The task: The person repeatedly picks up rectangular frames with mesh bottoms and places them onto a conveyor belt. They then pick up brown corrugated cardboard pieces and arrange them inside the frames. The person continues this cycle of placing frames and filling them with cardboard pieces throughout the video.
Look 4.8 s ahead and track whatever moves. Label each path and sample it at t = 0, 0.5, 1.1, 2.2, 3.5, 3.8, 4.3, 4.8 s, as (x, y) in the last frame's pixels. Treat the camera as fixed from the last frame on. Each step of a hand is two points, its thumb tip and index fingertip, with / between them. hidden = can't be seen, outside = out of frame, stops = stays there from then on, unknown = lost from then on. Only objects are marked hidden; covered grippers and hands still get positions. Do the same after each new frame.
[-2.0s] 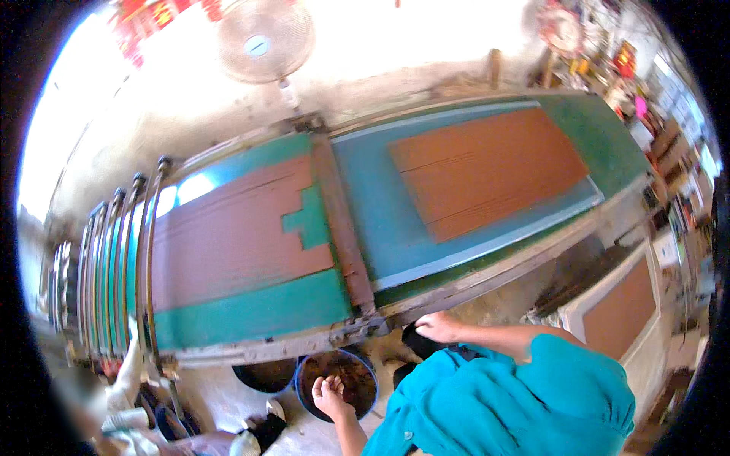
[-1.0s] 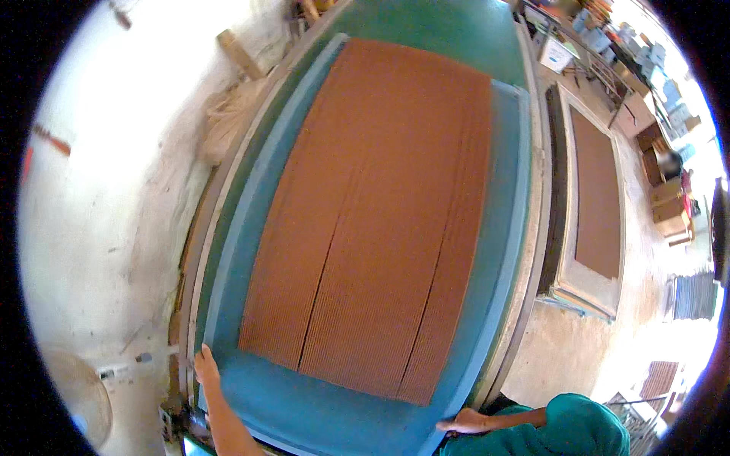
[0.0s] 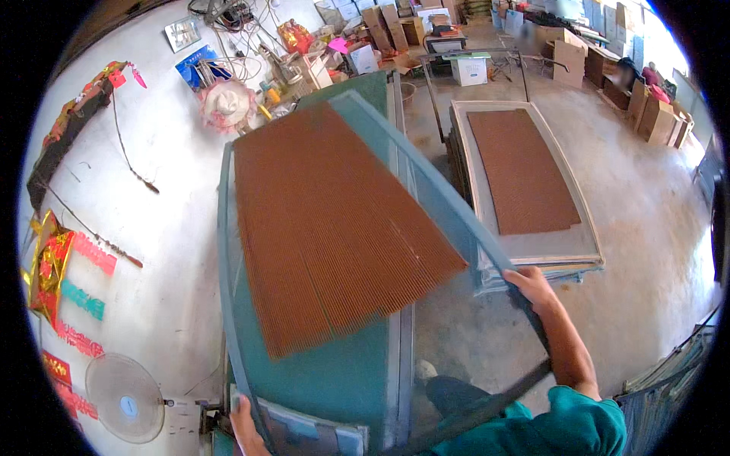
blue mesh frame with brown ribbed sheet: (342, 256) (413, 225) (517, 169) (488, 136) stops
left hand: (241, 392)/(250, 393) (283, 351)/(297, 358) (437, 185)/(435, 200) (491, 265)/(479, 271) outside outside outside outside
right hand: (504, 270)/(503, 275) (564, 223)/(563, 237) (606, 168)/(606, 181) (567, 224)/(569, 222) (301, 326)/(301, 324) (273, 341)/(271, 338) (282, 338)/(274, 333) (260, 340)/(259, 340)

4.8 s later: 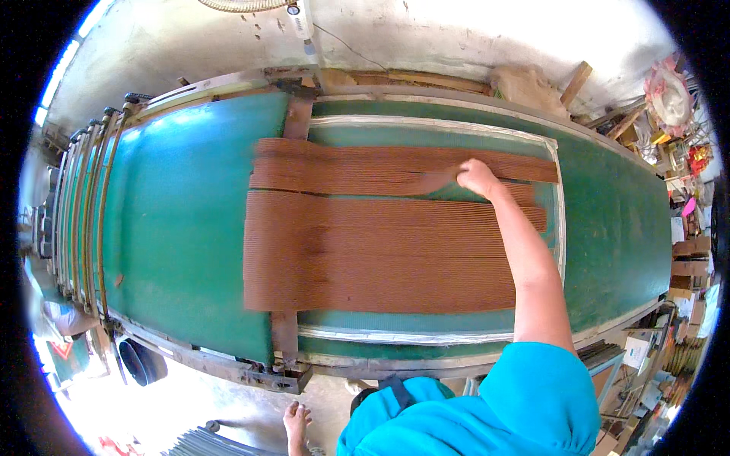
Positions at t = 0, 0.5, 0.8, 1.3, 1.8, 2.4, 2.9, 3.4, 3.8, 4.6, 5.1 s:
long torn brown ribbed strip: (428, 182) (155, 264) (79, 386) (222, 414) hidden hidden hidden hidden hidden hidden hidden
short brown ribbed strip: hidden hidden hidden (224, 367) (224, 367) (217, 365) (180, 403) hidden hidden hidden hidden
small brown ribbed scrap: (119, 279) (119, 279) (119, 279) (119, 279) (119, 279) (119, 279) (119, 279) (119, 279) (163, 310) hidden hidden
left hand: (302, 408)/(298, 403) (305, 424)/(302, 418) (303, 439)/(301, 433) (300, 443)/(300, 438) (239, 388)/(221, 381) (222, 380)/(217, 380) (187, 412)/(180, 407) (251, 431)/(245, 429) outside (281, 430)/(281, 424) (300, 362)/(300, 355)
right hand: (462, 181)/(456, 171) (124, 185)/(117, 181) unknown

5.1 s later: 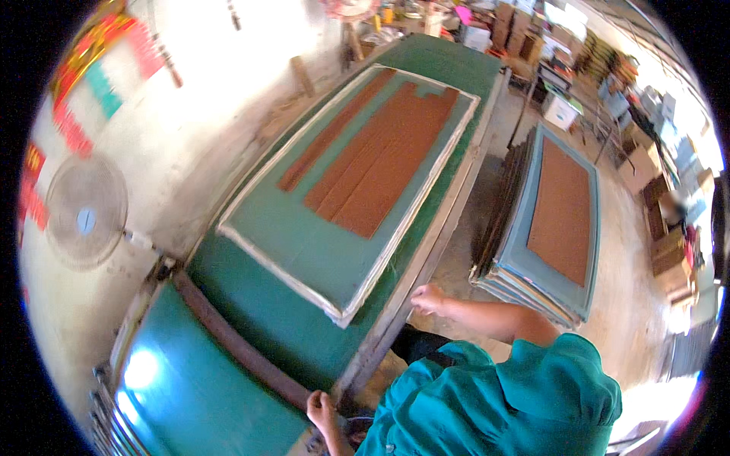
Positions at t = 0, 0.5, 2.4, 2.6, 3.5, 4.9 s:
white-edged mesh frame with brown ribbed strips: (359, 171) (372, 171) (518, 206) (537, 210) (529, 231) (530, 227)
left hand: (324, 394)/(321, 391) (246, 211)/(235, 201) (453, 186)/(443, 200) (499, 173)/(490, 186) (486, 239)/(476, 245) (559, 225)/(562, 214)
right hand: (410, 302)/(409, 302) (391, 252)/(394, 271) (615, 261)/(604, 271) (623, 254)/(614, 263) (588, 277)/(586, 288) (587, 279)/(588, 286)

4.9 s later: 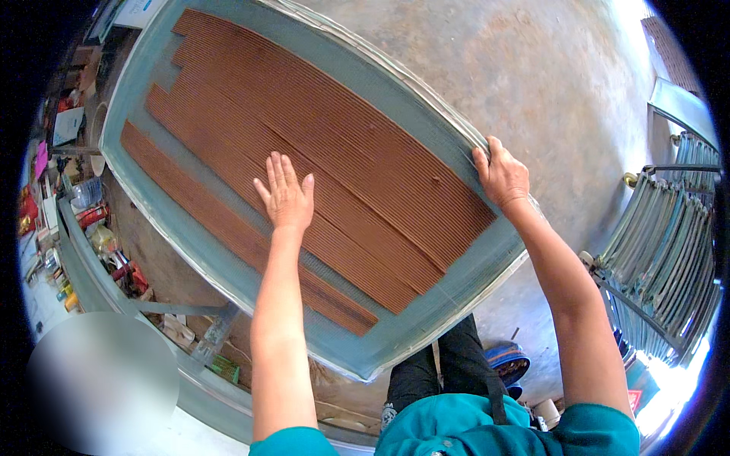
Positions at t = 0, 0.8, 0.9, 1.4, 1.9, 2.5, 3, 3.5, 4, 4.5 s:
white-edged mesh frame with brown ribbed strips: (302, 177) (327, 184) (327, 188) (328, 190) (329, 180) (323, 170) (318, 172) (298, 190) (274, 199) (274, 199)
left hand: (310, 174)/(282, 152) (390, 276)/(370, 246) (391, 286)/(377, 254) (410, 310)/(406, 277) (432, 294)/(431, 259) (398, 153)/(374, 121) (472, 273)/(478, 238) (478, 374)/(487, 346) (428, 403)/(420, 395) (535, 358)/(537, 337)
right hand: (477, 151)/(491, 145) (473, 149)/(489, 149) (473, 148)/(489, 149) (471, 148)/(488, 150) (472, 150)/(488, 150) (476, 151)/(488, 151) (476, 150)/(487, 152) (484, 148)/(489, 140) (515, 202)/(512, 179) (408, 280)/(410, 265)

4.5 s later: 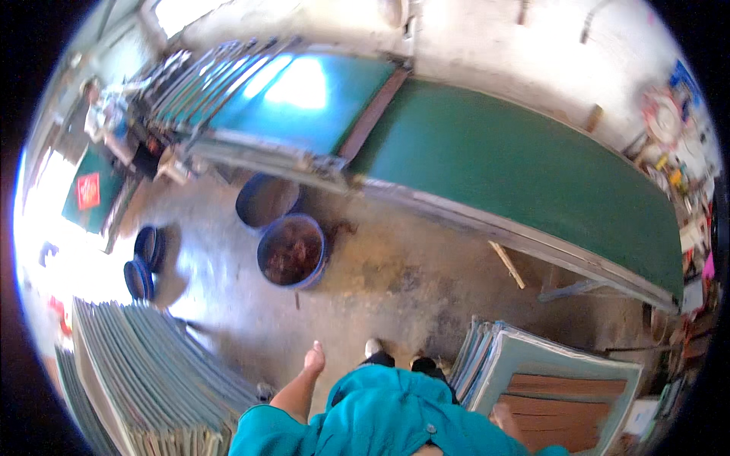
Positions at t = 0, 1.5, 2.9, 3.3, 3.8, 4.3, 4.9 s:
crumpled brown scrap clump: (342, 230) (342, 230) (342, 230) (342, 230) (351, 231) (328, 239) (296, 249)
left hand: (316, 344)/(322, 356) (293, 254)/(306, 271) (296, 282)/(308, 288) (327, 277)/(334, 281) (333, 270)/(339, 273) stops
right hand: (495, 405)/(492, 407) (400, 79)/(404, 81) (294, 222)/(294, 222) (355, 243)/(358, 244) (354, 236)/(359, 232) (334, 232)/(336, 230) (312, 228)/(314, 223)

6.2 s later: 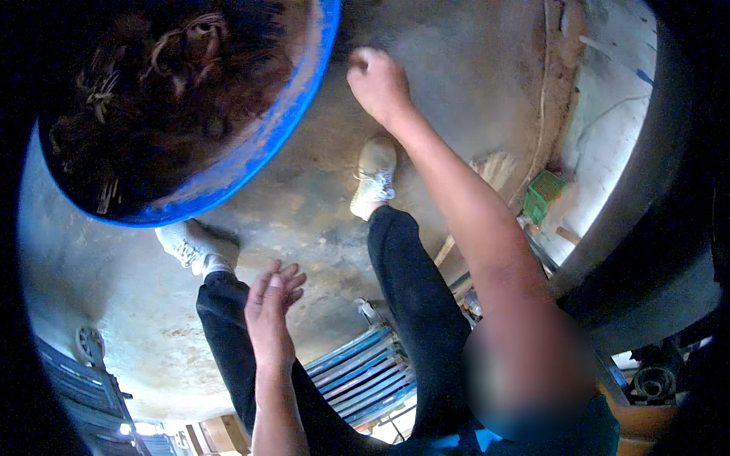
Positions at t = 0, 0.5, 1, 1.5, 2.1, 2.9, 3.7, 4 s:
blue tub of brown scraps: (182, 91) (182, 91) (192, 50) (290, 52) (250, 92) stops
left hand: (274, 276)/(276, 262) (253, 284)/(259, 270) (214, 279)/(226, 254) (180, 299)/(192, 271) (149, 314)/(157, 288) (161, 260)/(170, 235) (86, 151)/(56, 177) (83, 147)/(54, 177)
right hand: (345, 66)/(350, 54) (297, 128)/(305, 119) (262, 189)/(265, 158) (360, 179)/(361, 169) (133, 188)/(130, 186) unknown

